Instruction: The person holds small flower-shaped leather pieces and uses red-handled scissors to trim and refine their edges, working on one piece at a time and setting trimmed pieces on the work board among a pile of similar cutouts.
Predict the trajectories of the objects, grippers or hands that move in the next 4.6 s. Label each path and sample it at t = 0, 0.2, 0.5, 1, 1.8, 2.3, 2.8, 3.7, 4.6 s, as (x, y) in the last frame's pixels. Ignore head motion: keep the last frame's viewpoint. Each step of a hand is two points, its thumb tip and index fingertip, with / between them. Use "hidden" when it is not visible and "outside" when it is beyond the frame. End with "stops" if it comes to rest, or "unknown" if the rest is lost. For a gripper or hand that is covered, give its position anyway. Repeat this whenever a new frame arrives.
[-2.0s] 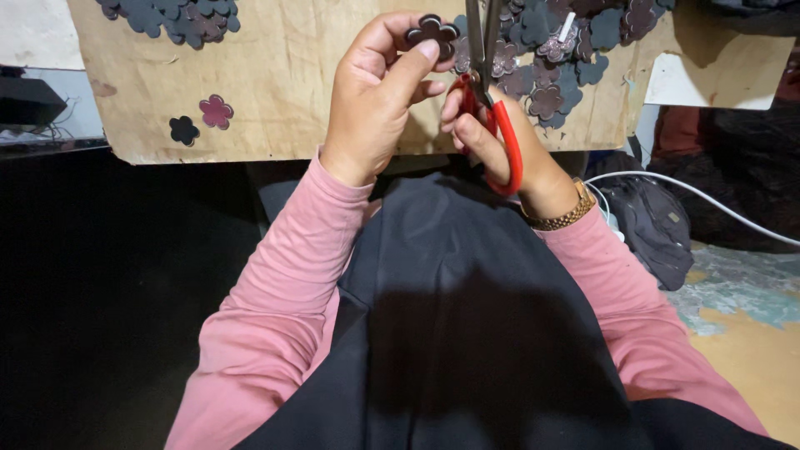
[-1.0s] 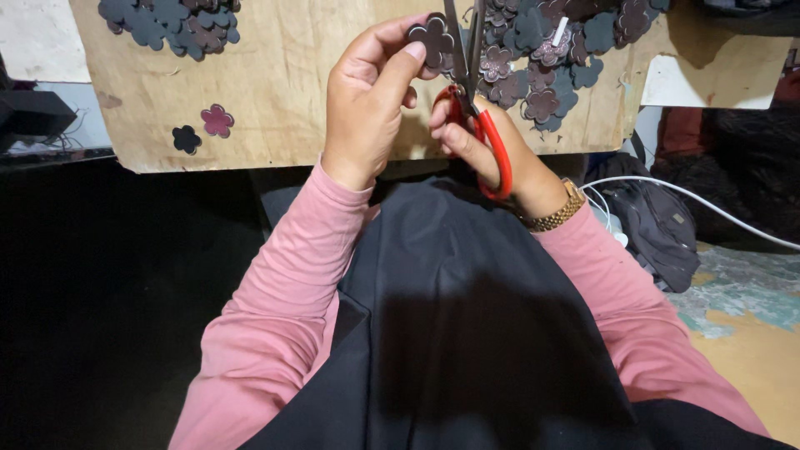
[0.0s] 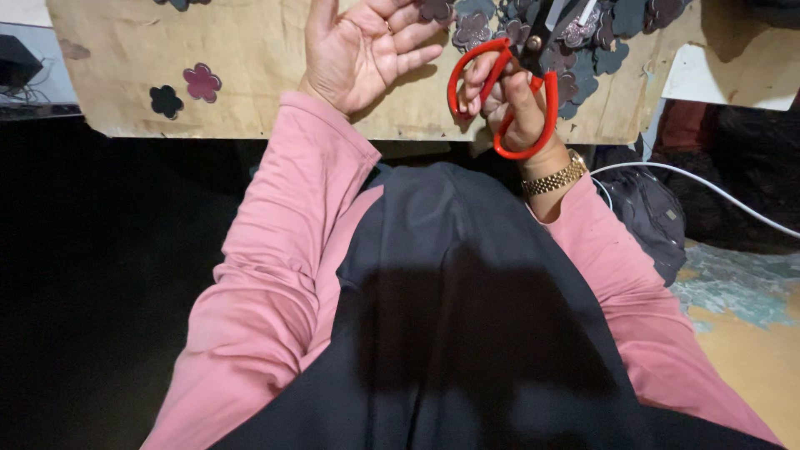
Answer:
red-handled scissors: (532, 45) (535, 42) (534, 44) (531, 42) (539, 40) (536, 40) (525, 50) (497, 98) (498, 94)
dark brown leather flower: (435, 8) (436, 13) (433, 7) (429, 4) outside outside (444, 5) (489, 19) (487, 21)
left hand: outside outside outside outside outside (414, 3)/outside (432, 23)/(429, 12) (479, 41)/(463, 37) (478, 40)/(464, 40)
right hand: (520, 58)/(467, 62) (516, 57)/(468, 64) (505, 64)/(469, 62) (488, 65)/(464, 60) (488, 56)/(468, 55) (487, 61)/(468, 59) (486, 86)/(466, 75) (465, 154)/(452, 109) (505, 146)/(464, 133)

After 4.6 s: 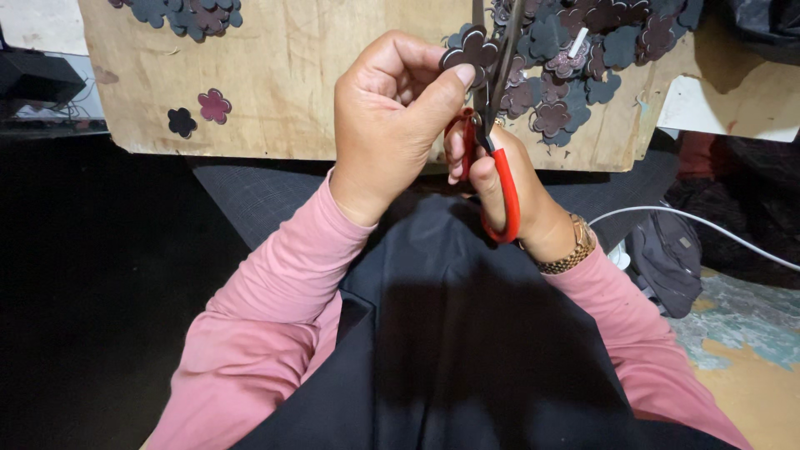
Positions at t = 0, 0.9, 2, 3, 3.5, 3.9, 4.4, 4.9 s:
dark brown leather flower: (470, 56) (458, 67) (456, 73) (451, 62) (456, 70) (457, 69) (455, 71) (448, 81)
left hand: (462, 73)/(449, 72) (451, 81)/(442, 72) (443, 87)/(439, 71) (442, 72)/(434, 56) (450, 88)/(432, 52) (453, 86)/(437, 48) (452, 86)/(433, 49) (444, 94)/(421, 45)
right hand: (485, 172)/(455, 157) (482, 178)/(459, 166) (473, 177)/(463, 161) (484, 183)/(447, 161) (479, 185)/(450, 146) (484, 181)/(448, 143) (485, 180)/(460, 156) (479, 183)/(469, 166)

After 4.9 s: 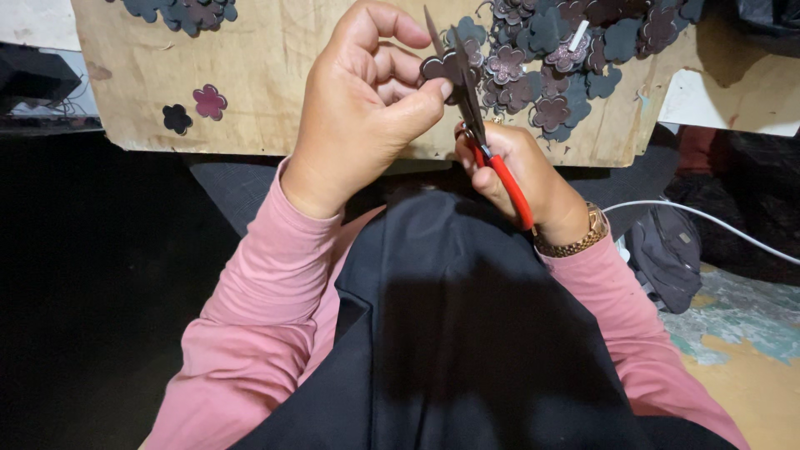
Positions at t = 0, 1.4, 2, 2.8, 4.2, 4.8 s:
red-handled scissors: (476, 130) (476, 136) (474, 134) (533, 77) (526, 54) (515, 55)
dark brown leather flower: (446, 75) (452, 89) (451, 92) (453, 99) (416, 54) (444, 77)
left hand: (443, 89)/(418, 38) (444, 101)/(421, 60) (443, 102)/(421, 62) (440, 110)/(431, 89) (405, 66)/(391, 60) (433, 86)/(417, 75)
right hand: (478, 179)/(468, 162) (480, 195)/(446, 137) (477, 196)/(465, 158) (475, 116)/(461, 93) (463, 92)/(467, 75) (458, 91)/(458, 86)

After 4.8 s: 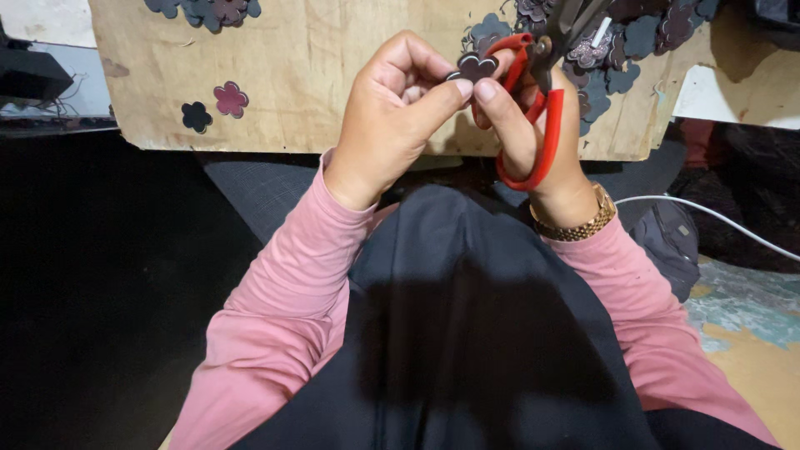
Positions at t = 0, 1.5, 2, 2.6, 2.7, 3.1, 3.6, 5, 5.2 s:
red-handled scissors: (545, 50) (490, 111) (491, 113) (493, 111) (498, 108) (504, 104) (502, 105) (505, 118) (504, 118)
dark brown leather flower: (472, 72) (441, 54) (440, 50) (478, 38) (485, 37) (494, 36) (489, 36) (481, 50) (481, 51)
left hand: (462, 82)/(445, 71) (447, 67)/(448, 43) (441, 64)/(439, 42) (476, 64)/(451, 15) (483, 61)/(456, 18) (491, 61)/(461, 19) (489, 60)/(459, 19) (481, 74)/(448, 8) (479, 75)/(450, 5)
right hand: (487, 86)/(485, 81) (466, 162)/(451, 120) (468, 163)/(454, 111) (465, 161)/(454, 102) (470, 157)/(456, 103) (496, 150)/(459, 106) (502, 149)/(468, 133) (518, 157)/(481, 149) (517, 158)/(486, 152)

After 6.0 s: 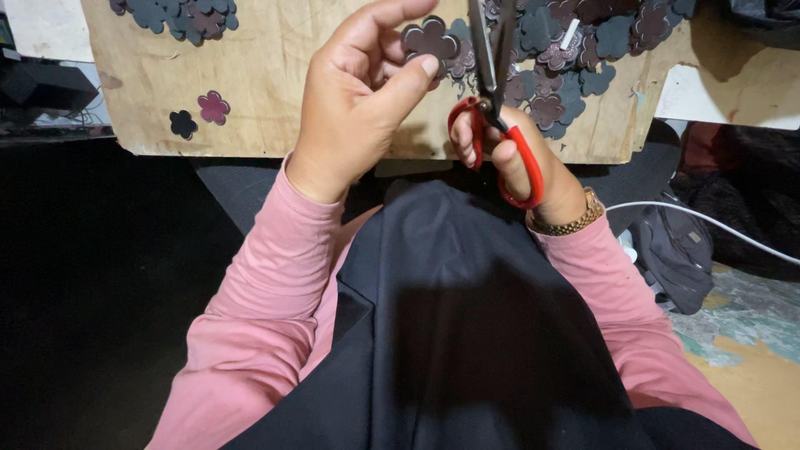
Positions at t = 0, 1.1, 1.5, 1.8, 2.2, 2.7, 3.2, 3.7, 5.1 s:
red-handled scissors: (491, 108) (471, 114) (475, 115) (473, 116) (473, 113) (475, 114) (475, 113) (483, 90) (518, 71)
dark brown leather flower: (430, 45) (453, 84) (457, 87) (458, 89) (459, 85) (463, 86) (459, 87) (446, 75) (450, 82)
left hand: (425, 71)/(422, 24) (450, 79)/(443, 69) (450, 79)/(439, 69) (451, 80)/(439, 73) (454, 77)/(439, 72) (455, 78)/(441, 73) (451, 76)/(439, 70) (443, 78)/(435, 37) (445, 80)/(449, 53)
right hand: (506, 154)/(463, 147) (465, 162)/(440, 124) (468, 163)/(443, 125) (469, 162)/(444, 130) (471, 155)/(439, 130) (473, 155)/(442, 138) (474, 153)/(451, 145) (470, 130)/(458, 118) (470, 111)/(470, 119)

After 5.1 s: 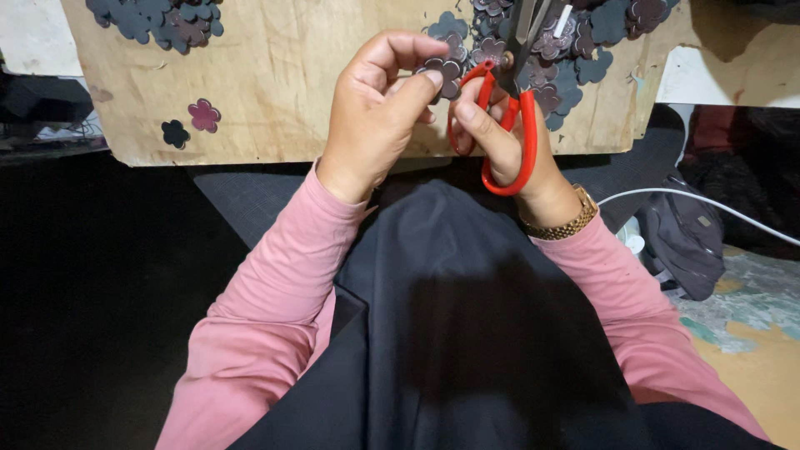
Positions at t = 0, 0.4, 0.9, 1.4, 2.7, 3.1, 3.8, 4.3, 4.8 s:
red-handled scissors: (510, 63) (497, 69) (481, 83) (480, 83) (661, 58) (657, 59) (636, 58) (641, 55) (649, 54)
dark brown leather flower: (440, 77) (434, 68) (432, 68) (428, 68) (377, 27) (320, 1) outside stops
left hand: (436, 76)/(438, 48) (439, 75)/(435, 51) (439, 76)/(428, 55) (432, 73)/(438, 67) (346, 18)/(369, 11) outside (509, 31)/outside (530, 57)/(534, 13) (530, 39)/(521, 34)
right hand: (463, 106)/(464, 114) (452, 113)/(455, 122) (445, 128)/(450, 125) (442, 129)/(448, 130) (636, 61)/(594, 67) (623, 60)/(589, 62) (578, 58)/(568, 46) (582, 61)/(568, 54) (587, 50)/(576, 47)

